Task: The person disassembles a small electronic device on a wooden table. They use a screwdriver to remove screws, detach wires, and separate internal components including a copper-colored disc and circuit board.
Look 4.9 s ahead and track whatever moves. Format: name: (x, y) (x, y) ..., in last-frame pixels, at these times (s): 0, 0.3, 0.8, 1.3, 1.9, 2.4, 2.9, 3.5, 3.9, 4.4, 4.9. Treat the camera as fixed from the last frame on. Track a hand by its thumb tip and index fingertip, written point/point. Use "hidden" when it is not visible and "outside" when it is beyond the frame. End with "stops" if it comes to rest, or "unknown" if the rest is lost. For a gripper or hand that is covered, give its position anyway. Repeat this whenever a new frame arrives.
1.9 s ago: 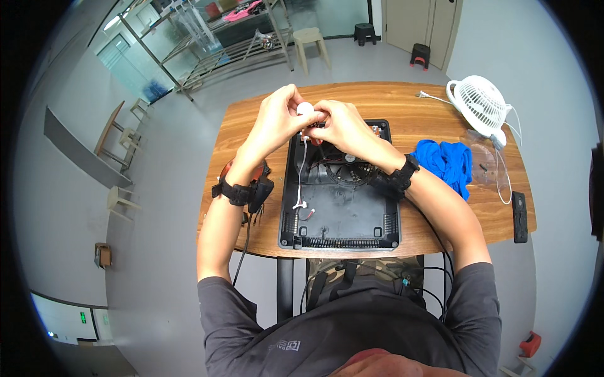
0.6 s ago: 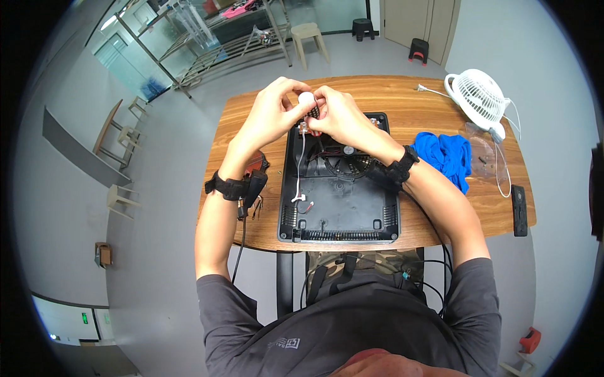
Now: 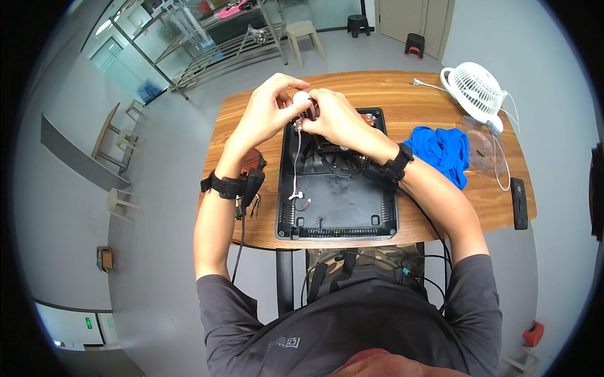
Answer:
red and white screwdriver: (310, 110) (312, 109) (325, 110) (332, 113) (341, 115) (344, 115) (374, 142) (398, 143) (400, 164) (395, 168) (395, 168)
left hand: (314, 104)/(303, 94) (309, 101)/(301, 93) (310, 103)/(304, 91) (308, 109)/(304, 92) (313, 107)/(309, 88) (302, 95)/(300, 89) (312, 148)/(313, 142) (318, 146)/(318, 143) (301, 138)/(299, 134) (270, 172)/(269, 170) (271, 177)/(270, 172)
right hand: (304, 120)/(311, 110) (300, 114)/(307, 98) (302, 116)/(308, 101) (307, 119)/(309, 101) (304, 117)/(311, 102) (306, 116)/(316, 100) (343, 104)/(356, 100) (390, 121)/(398, 115) (394, 149)/(404, 142) (393, 151)/(404, 145) (393, 150)/(406, 136)

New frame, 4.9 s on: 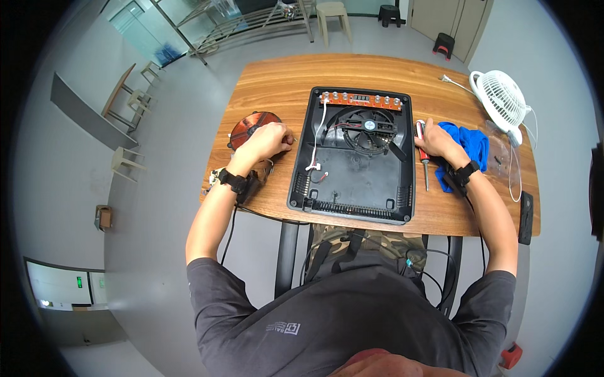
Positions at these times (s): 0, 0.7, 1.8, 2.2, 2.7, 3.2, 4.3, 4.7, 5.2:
red and white screwdriver: (423, 153) (433, 175) stops
black cooling fan: (369, 126) (371, 125) (351, 117) (340, 92) (307, 32) (256, 33) (268, 88) (280, 98) (284, 96)
white ribbon cable: (316, 135) (316, 135) (316, 135) (316, 135) (316, 135) (290, 124) (312, 93) (308, 118) (321, 140)
left hand: (288, 146)/(287, 141) (348, 135)/(353, 118) (330, 126)/(330, 111) (315, 95)/(319, 79) (282, 40)/(284, 22) (235, 46)/(235, 30) (253, 95)/(258, 84) (264, 104)/(269, 95) (268, 104)/(274, 94)
right hand: (414, 140)/(428, 129) (384, 135)/(388, 117) (370, 123)/(371, 105) (360, 103)/(366, 84) (337, 49)/(346, 24) (312, 134)/(309, 119) (330, 107)/(331, 106) (324, 122)/(322, 119) (327, 143)/(322, 137)

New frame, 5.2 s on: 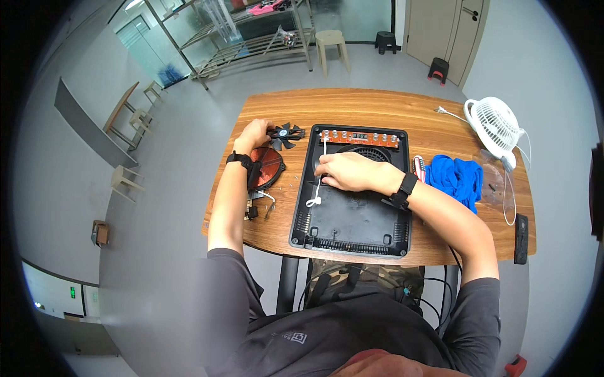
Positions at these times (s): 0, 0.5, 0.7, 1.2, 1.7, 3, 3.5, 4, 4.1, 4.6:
red and white screwdriver: (420, 171) (420, 171) (421, 186) (421, 185) (436, 111) (422, 111) (428, 112) (423, 107) (427, 107) (422, 107)
left hand: (268, 139)/(274, 129) (302, 131)/(305, 122) (331, 138)/(335, 128) (348, 143)/(351, 131) (349, 145)/(349, 133) (345, 143)/(346, 133) (345, 139)/(349, 129) (402, 90)/(402, 81) (406, 90)/(409, 79) (409, 94)/(398, 81)
right hand: (326, 182)/(321, 176) (413, 159)/(425, 155) (414, 171)/(428, 169) (407, 175)/(420, 174) (421, 98)/(430, 82) (395, 100)/(406, 89) (398, 100)/(412, 91) (392, 100)/(406, 88) (392, 100)/(405, 88) (395, 105)/(403, 99)

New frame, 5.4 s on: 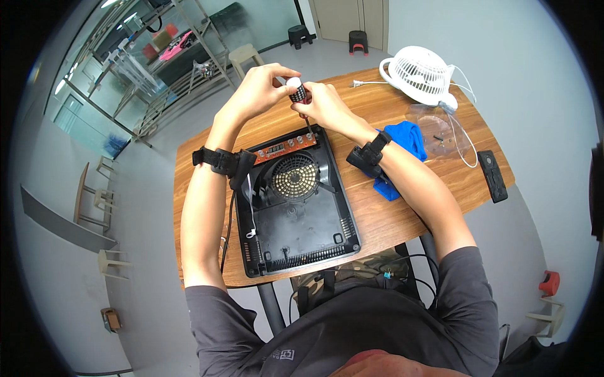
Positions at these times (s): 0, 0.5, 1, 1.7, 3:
left hand: (296, 88)/(296, 75) (308, 89)/(281, 86) (300, 88)/(289, 81) stops
right hand: (294, 107)/(300, 98) (286, 102)/(296, 91) (285, 102)/(294, 86) (288, 97)/(294, 84) (290, 97)/(300, 83)

